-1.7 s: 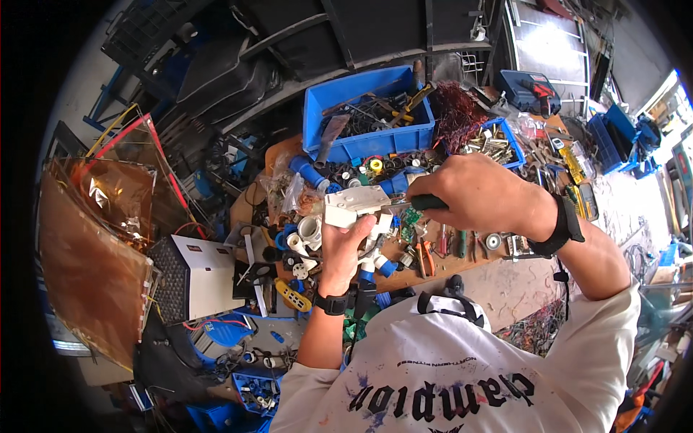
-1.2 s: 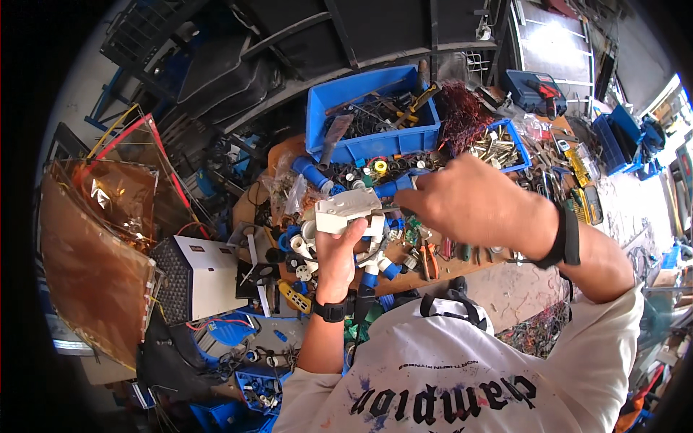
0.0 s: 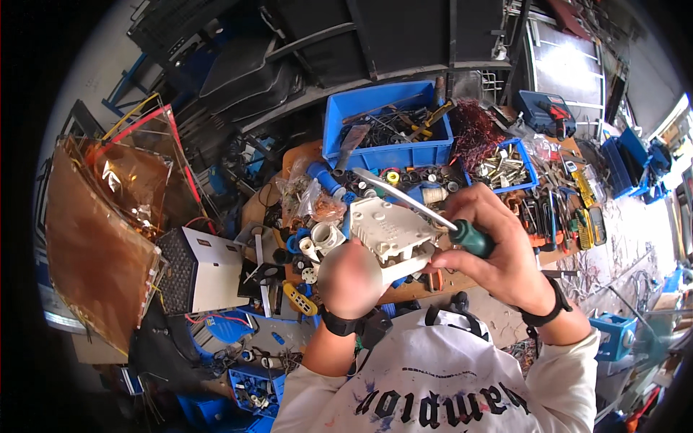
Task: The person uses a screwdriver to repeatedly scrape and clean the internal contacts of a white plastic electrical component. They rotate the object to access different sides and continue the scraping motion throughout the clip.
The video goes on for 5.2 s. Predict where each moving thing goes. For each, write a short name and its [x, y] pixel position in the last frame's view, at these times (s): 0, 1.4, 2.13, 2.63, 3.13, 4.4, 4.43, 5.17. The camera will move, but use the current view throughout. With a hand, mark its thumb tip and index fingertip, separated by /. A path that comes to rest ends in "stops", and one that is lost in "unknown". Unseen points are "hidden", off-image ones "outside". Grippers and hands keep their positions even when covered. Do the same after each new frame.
white plastic electrical socket block: [392, 235] [418, 251] [418, 268] [425, 265] [473, 251] [560, 245] [560, 244] [521, 235]
green-handled flathead screwdriver: [439, 219] [527, 229] [525, 268] [529, 260] [575, 244] [615, 233] [614, 232] [565, 267]
left hand: [346, 236]/[390, 200] [401, 274]/[414, 215] [416, 298]/[406, 218] [423, 293]/[407, 218] [467, 274]/[444, 215] [555, 259]/[532, 213] [556, 258]/[532, 213] [534, 245]/[503, 210]
right hand: [435, 268]/[456, 230] [464, 247]/[486, 244] [460, 277]/[481, 267] [468, 270]/[487, 264] [516, 254]/[535, 247] [583, 246]/[594, 241] [583, 246]/[593, 241] [577, 289]/[572, 268]

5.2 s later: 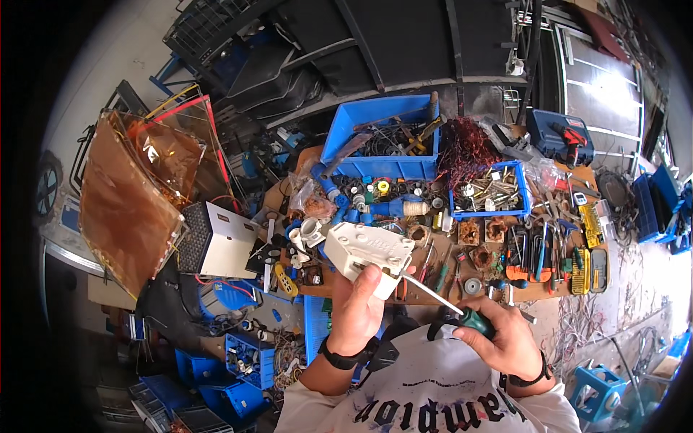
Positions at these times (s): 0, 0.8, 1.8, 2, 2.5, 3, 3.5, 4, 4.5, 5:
white plastic electrical socket block: [368, 255] [394, 263] [386, 254] [389, 252] [385, 243] [387, 243] [388, 250] [388, 250] [379, 246] [382, 251]
green-handled flathead screwdriver: [450, 306] [461, 297] [430, 290] [431, 286] [427, 271] [414, 266] [421, 270] [421, 261] [417, 255] [422, 256]
left hand: [365, 267]/[368, 230] [404, 278]/[408, 244] [347, 243]/[385, 231] [352, 240]/[391, 230] [352, 233]/[379, 224] [361, 233]/[388, 222] [404, 274]/[399, 240] [404, 273]/[401, 247] [399, 261]/[395, 236] [409, 272]/[400, 243]
right hand: [456, 336]/[465, 310] [464, 317]/[462, 309] [432, 305]/[440, 287] [432, 301]/[440, 284] [429, 287]/[433, 273] [411, 279]/[413, 268] [416, 280]/[421, 283] [414, 274]/[425, 280] [425, 270]/[429, 249] [433, 268]/[433, 252]

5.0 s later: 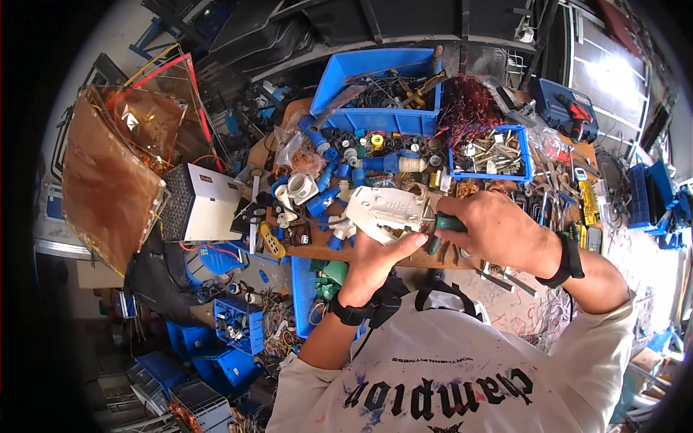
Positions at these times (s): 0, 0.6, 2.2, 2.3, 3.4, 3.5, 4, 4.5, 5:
white plastic electrical socket block: [386, 213] [385, 217] [342, 223] [346, 221] [346, 219] [348, 219] [349, 226] [344, 226] [357, 234]
green-handled flathead screwdriver: [434, 221] [435, 218] [473, 251] [481, 251] [469, 260] [474, 258] [479, 255] [475, 268] [479, 261]
left hand: [417, 238]/[406, 204] [422, 238]/[412, 205] [273, 243]/[349, 183] [284, 240]/[355, 181] [277, 239]/[348, 180] [279, 233]/[355, 177] [286, 236]/[359, 179] [283, 224]/[358, 184] [294, 230]/[377, 189]
right hand: [446, 236]/[446, 216] [450, 237]/[450, 217] [512, 275]/[512, 239] [518, 272]/[516, 237] [494, 291]/[501, 252] [503, 286]/[508, 249] [508, 285]/[513, 246] [511, 296]/[511, 260] [515, 290]/[512, 257]

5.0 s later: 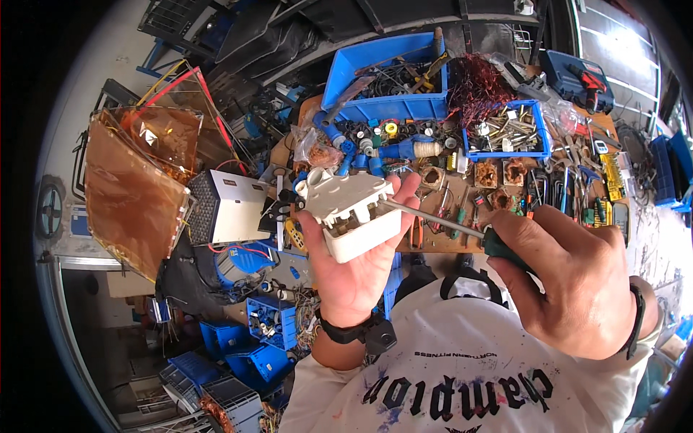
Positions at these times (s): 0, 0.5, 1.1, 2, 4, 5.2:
white plastic electrical socket block: [351, 212] [352, 205] [355, 191] [322, 181] [262, 175] [256, 184]
green-handled flathead screwdriver: [471, 232] [463, 225] [436, 207] [450, 221] [301, 209] [287, 204]
left hand: [289, 212]/[369, 168] [301, 221]/[357, 164] [348, 203]/[353, 164] [314, 198]/[322, 150] [233, 173]/[271, 147] [217, 191]/[274, 156]
right hand: [516, 264]/[506, 224] [501, 260]/[496, 224] [472, 242]/[470, 220] [492, 255]/[486, 215] [329, 245]/[316, 211] [300, 226]/[300, 207]

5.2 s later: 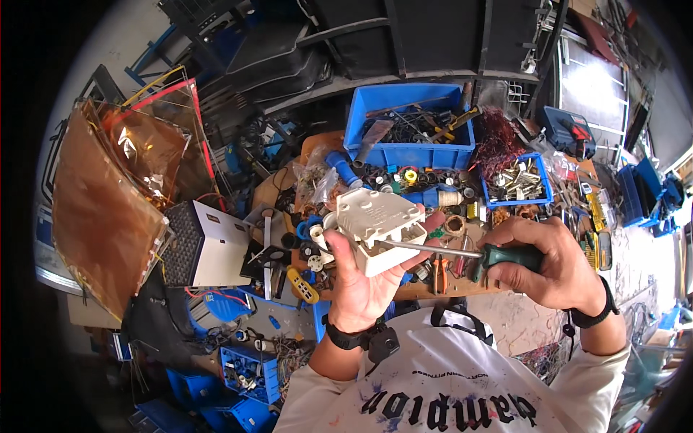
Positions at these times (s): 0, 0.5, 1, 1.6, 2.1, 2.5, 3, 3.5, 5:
white plastic electrical socket block: [381, 227] [388, 230] [393, 225] [391, 231] [374, 236] [380, 249] [384, 257] [394, 256] [396, 227]
green-handled flathead screwdriver: [466, 253] [465, 245] [465, 235] [489, 270] [464, 271] [454, 275] [461, 276] [466, 273] [434, 215]
left hand: [317, 231]/[395, 195] [324, 231]/[403, 201] [332, 218]/[402, 200] [328, 223]/[405, 202] [353, 253]/[391, 212] [403, 274]/[390, 223] [407, 286]/[400, 235] [406, 292]/[414, 235] [377, 240]/[410, 208]
right hand: [495, 276]/[492, 256] [495, 260]/[489, 240] [490, 252]/[485, 232] [517, 292]/[521, 263] [491, 297]/[494, 265] [480, 301]/[480, 269] [492, 298]/[485, 268] [498, 288]/[500, 267] [469, 218]/[453, 193]

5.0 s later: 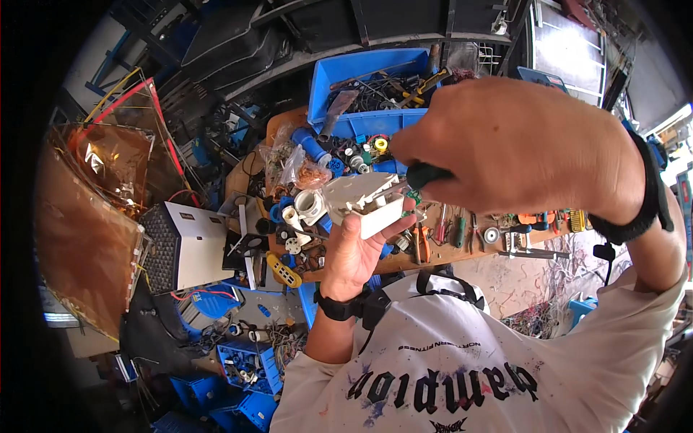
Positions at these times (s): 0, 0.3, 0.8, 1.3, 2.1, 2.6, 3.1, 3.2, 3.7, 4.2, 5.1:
white plastic electrical socket block: [364, 201] [360, 202] [372, 206] [361, 220] [347, 228] [374, 228] [479, 232] [503, 227] [568, 244] [581, 237] [576, 251]
green-handled flathead screwdriver: [403, 185] [391, 185] [425, 201] [410, 216] [452, 204] [471, 176] [545, 177] [566, 179] [583, 190] [591, 195] [598, 213]
left hand: [343, 219]/[378, 178] [339, 216]/[373, 180] [354, 223]/[387, 182] [334, 232]/[373, 188] [283, 213]/[383, 193] [339, 196]/[440, 201] [429, 196]/[534, 240] [443, 209]/[538, 252] [577, 270]/[551, 225] [589, 268]/[587, 235] [588, 295]/[550, 215]
right hand: [444, 185]/[423, 158] [449, 196]/[443, 169] [465, 221]/[472, 195] [453, 229]/[463, 197] [454, 252]/[463, 223] [441, 215]/[451, 215] [528, 204]/[528, 204] [548, 202]/[546, 205] [577, 209]/[567, 211] [589, 214]/[576, 212] [584, 262]/[577, 234]

